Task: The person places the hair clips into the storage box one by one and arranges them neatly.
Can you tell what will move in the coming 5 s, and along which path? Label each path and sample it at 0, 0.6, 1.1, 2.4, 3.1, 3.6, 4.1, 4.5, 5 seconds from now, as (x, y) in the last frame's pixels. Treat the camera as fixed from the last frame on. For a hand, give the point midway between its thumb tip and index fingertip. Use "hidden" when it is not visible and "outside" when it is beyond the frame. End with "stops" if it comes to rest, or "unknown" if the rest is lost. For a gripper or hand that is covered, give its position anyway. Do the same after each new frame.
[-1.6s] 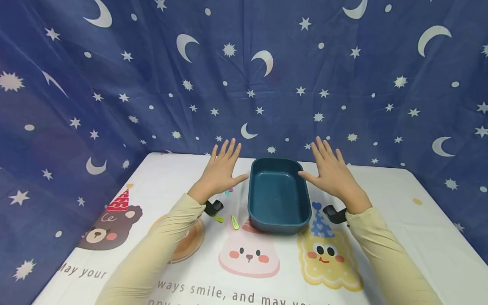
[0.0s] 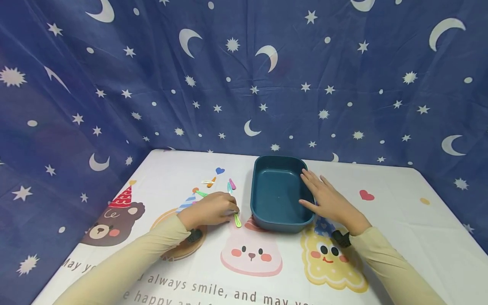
light green hair clip: (237, 220) (238, 220) (238, 220) (237, 219) (239, 216) (237, 200) (240, 179) (257, 167) (282, 163)
left hand: (235, 215) (234, 215) (234, 216) (233, 216) (233, 214) (230, 199) (233, 179) (249, 167) (274, 163)

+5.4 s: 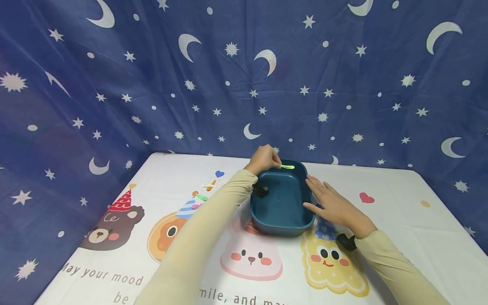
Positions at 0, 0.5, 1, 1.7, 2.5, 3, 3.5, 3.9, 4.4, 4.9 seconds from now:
light green hair clip: (287, 167) (296, 172) (291, 177) stops
left hand: (280, 166) (289, 171) (283, 175) (282, 180) (279, 176) (271, 168) (255, 171) (242, 185) (227, 206) (223, 219)

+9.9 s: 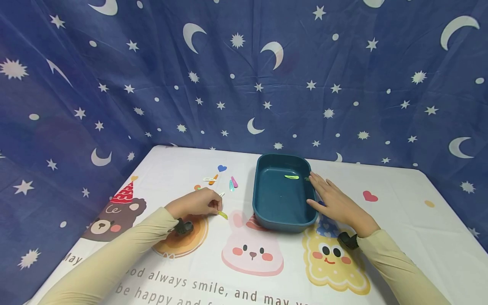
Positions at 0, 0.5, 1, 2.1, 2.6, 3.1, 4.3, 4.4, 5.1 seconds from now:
yellow hair clip: (223, 214) (226, 213) (225, 213) (237, 179) (259, 169) (277, 166) (293, 173) (293, 174) (292, 181)
left hand: (218, 212) (222, 211) (221, 213) (232, 179) (254, 168) (272, 165) (288, 172) (288, 173) (287, 179)

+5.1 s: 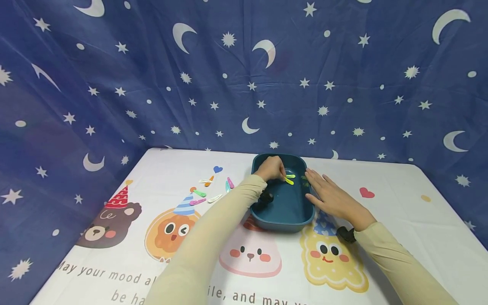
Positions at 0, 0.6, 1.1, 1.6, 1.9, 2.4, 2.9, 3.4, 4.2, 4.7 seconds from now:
left hand: (283, 178) (281, 179) (282, 180) (280, 178) (280, 177) (281, 175) (281, 171) (275, 170) (244, 177) (228, 187)

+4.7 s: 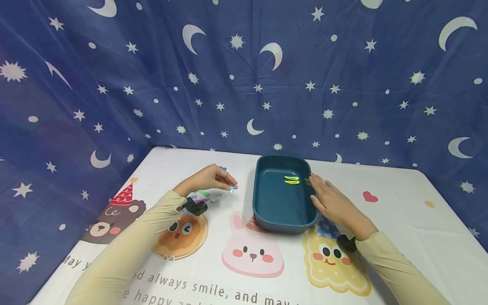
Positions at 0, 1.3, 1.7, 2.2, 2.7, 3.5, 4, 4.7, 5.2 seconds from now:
left hand: (232, 187) (218, 195) (219, 196) (222, 197) (222, 196) (222, 197) (221, 197) stops

